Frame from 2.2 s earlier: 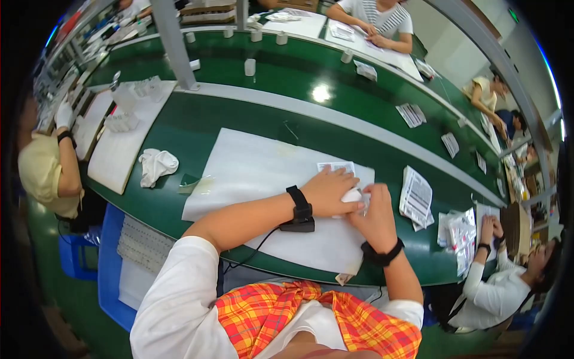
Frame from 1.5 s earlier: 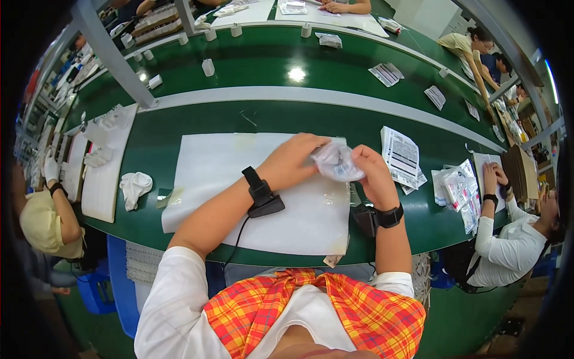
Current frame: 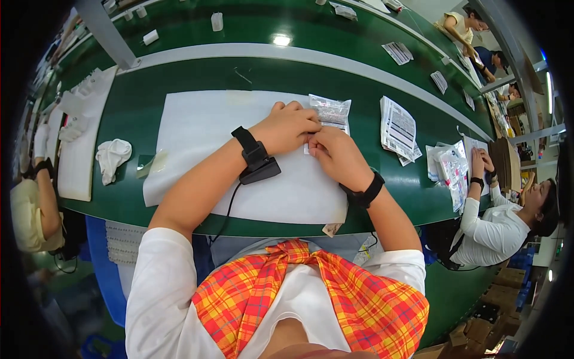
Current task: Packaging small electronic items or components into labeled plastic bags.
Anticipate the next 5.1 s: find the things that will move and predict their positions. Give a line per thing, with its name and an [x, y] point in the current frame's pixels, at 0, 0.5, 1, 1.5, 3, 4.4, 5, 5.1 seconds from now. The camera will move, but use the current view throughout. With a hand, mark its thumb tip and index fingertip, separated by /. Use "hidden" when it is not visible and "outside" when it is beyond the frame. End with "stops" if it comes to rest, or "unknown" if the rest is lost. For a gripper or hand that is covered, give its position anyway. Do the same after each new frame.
printed plastic bag: [329, 118] [341, 123] [345, 118] [340, 94] [386, 42] stops
printed plastic bag: [398, 127] [398, 127] [398, 127] hidden [322, 131] [332, 129] [303, 112] [306, 116]
white USB charger: [217, 22] [217, 22] [217, 22] [217, 22] [217, 22] [362, 114] [319, 140] [321, 137]
left hand: [307, 136]/[316, 133] [312, 145]/[317, 133] [309, 136]/[310, 127] [299, 126]/[296, 123] [308, 145]/[320, 126] [319, 139]/[327, 118] [313, 130]/[322, 113] [314, 130]/[323, 112]
right hand: [313, 149]/[313, 146] [445, 234]/[445, 232] [347, 135]/[353, 132] [349, 90]/[351, 95] [327, 213]/[318, 181] [356, 139]/[371, 107] [324, 154]/[329, 124] [324, 151]/[330, 123]

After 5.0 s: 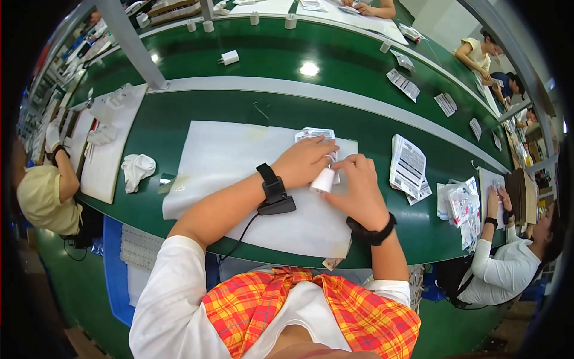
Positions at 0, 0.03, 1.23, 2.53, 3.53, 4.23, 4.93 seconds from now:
printed plastic bag: [318, 148] [321, 152] [344, 150] [348, 157] [343, 166] [406, 68] [406, 68]
printed plastic bag: [408, 165] [408, 165] [408, 165] [408, 165] [408, 165] [408, 165] [323, 180]
white USB charger: [324, 180] [327, 177] [331, 171] hidden hidden hidden hidden
left hand: [326, 167]/[336, 150] [327, 167]/[337, 149] [328, 148]/[330, 150] [324, 177]/[337, 168] [324, 173]/[325, 166] [314, 161]/[311, 161] [330, 155]/[334, 147]
right hand: [334, 190]/[340, 163] [334, 188]/[342, 162] [352, 158]/[347, 160] [341, 190]/[336, 187] [365, 172]/[373, 158] [406, 111]/[408, 109] [323, 178]/[314, 168]

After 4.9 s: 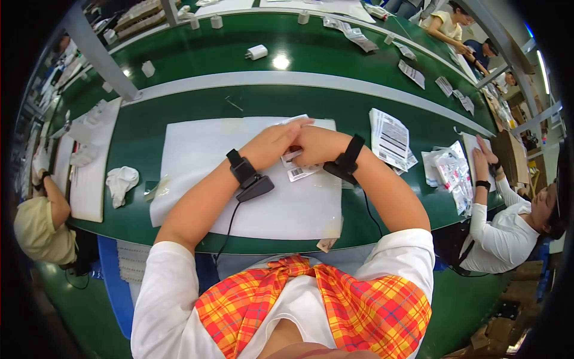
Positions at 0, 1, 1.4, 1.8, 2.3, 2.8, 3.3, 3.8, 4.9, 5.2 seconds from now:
printed plastic bag: [300, 160] [288, 132] [303, 145] [292, 142] [294, 131] [298, 136] [298, 123] [302, 118] [319, 136] [319, 145]
white USB charger: [257, 52] [264, 52] [286, 71] [311, 133] [319, 143] [310, 141] [301, 139] [291, 136] hidden hidden
left hand: [303, 135]/[306, 127] [307, 162]/[313, 149] [303, 158]/[311, 143] [297, 154]/[307, 136] [298, 150]/[305, 130] [292, 139]/[300, 120] [293, 126]/[297, 118] [292, 113]/[295, 116] [302, 161]/[312, 153] [299, 166]/[304, 153]
right hand: [300, 159]/[291, 151] [271, 57]/[276, 44] [300, 65]/[297, 64] [316, 152]/[325, 129] [307, 156]/[314, 136] [310, 140]/[312, 132] [319, 136]/[317, 129] [318, 125]/[311, 125] [313, 172]/[311, 171] [426, 217]/[427, 218]

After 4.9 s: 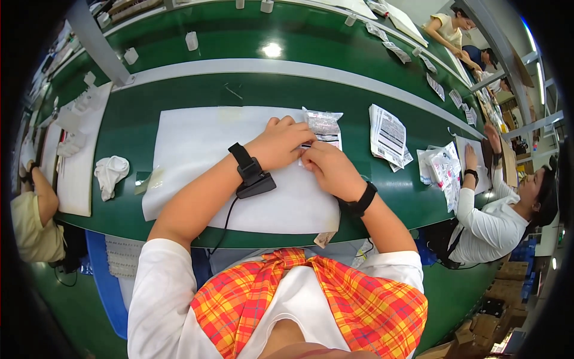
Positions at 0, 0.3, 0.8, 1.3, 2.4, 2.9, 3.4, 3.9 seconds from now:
printed plastic bag: [323, 132] [321, 141] [318, 139] [320, 141] [379, 62] stops
left hand: [301, 155]/[311, 147] [299, 161]/[304, 148] [303, 152]/[303, 143] [297, 147]/[293, 136] [286, 138]/[285, 136] [282, 136]/[282, 134] stops
right hand: [313, 167]/[311, 166] [421, 215]/[422, 216] [374, 174]/[377, 165] [333, 137]/[341, 128] [347, 348]/[331, 341] [363, 343]/[342, 356] [337, 318]/[326, 330] [384, 146]/[388, 136]

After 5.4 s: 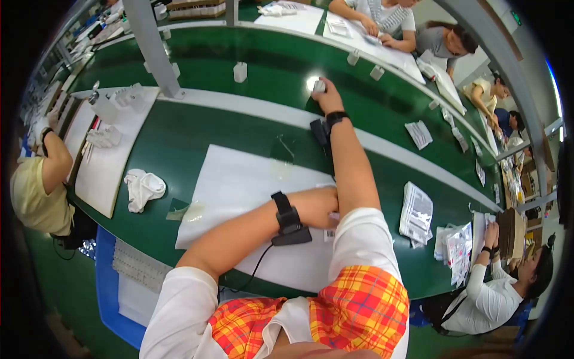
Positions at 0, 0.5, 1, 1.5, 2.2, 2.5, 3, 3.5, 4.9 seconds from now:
printed plastic bag: [330, 224] [339, 208] [333, 195] [335, 195] [358, 193] [368, 182] [354, 201] [353, 202] [358, 207]
white USB charger: [319, 87] [391, 197] [385, 270] [384, 238] [386, 255] hidden hidden hidden hidden
left hand: [342, 228]/[350, 214] [327, 223]/[345, 205] [337, 206]/[345, 191] [331, 204]/[342, 179] [345, 189]/[344, 189] [345, 178]/[346, 177] [329, 207]/[340, 202] [326, 212]/[341, 206] [335, 220]/[337, 204]
right hand: [313, 91]/[322, 77] [382, 180]/[384, 157] [346, 238]/[352, 213] [341, 209]/[347, 196] [358, 203]/[352, 202] [375, 188]/[362, 189] [339, 224]/[338, 217] [332, 227]/[333, 219] [359, 208]/[366, 206]

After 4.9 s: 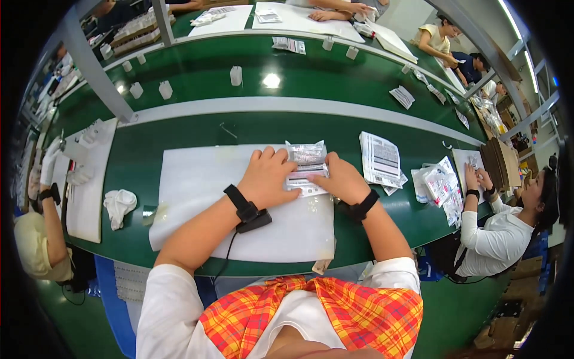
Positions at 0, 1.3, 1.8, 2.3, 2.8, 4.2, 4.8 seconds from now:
printed plastic bag: [308, 167] [327, 85] stops
printed plastic bag: [380, 159] [315, 159] [290, 177] [290, 177] [296, 174] [300, 152] [308, 170]
white USB charger: [236, 75] [236, 75] [236, 75] [236, 75] [265, 73] [288, 176] hidden
left hand: [294, 188]/[291, 172] [288, 157]/[287, 149] [281, 186]/[291, 166] [293, 193]/[297, 175] [297, 186]/[301, 170] [292, 160]/[293, 149] [286, 176]/[291, 176]
right hand: [319, 172]/[327, 168] [319, 177]/[318, 168] [304, 242]/[290, 223] [285, 96]/[280, 82] [288, 80]/[288, 67] [322, 154]/[317, 156] [327, 174]/[320, 170]

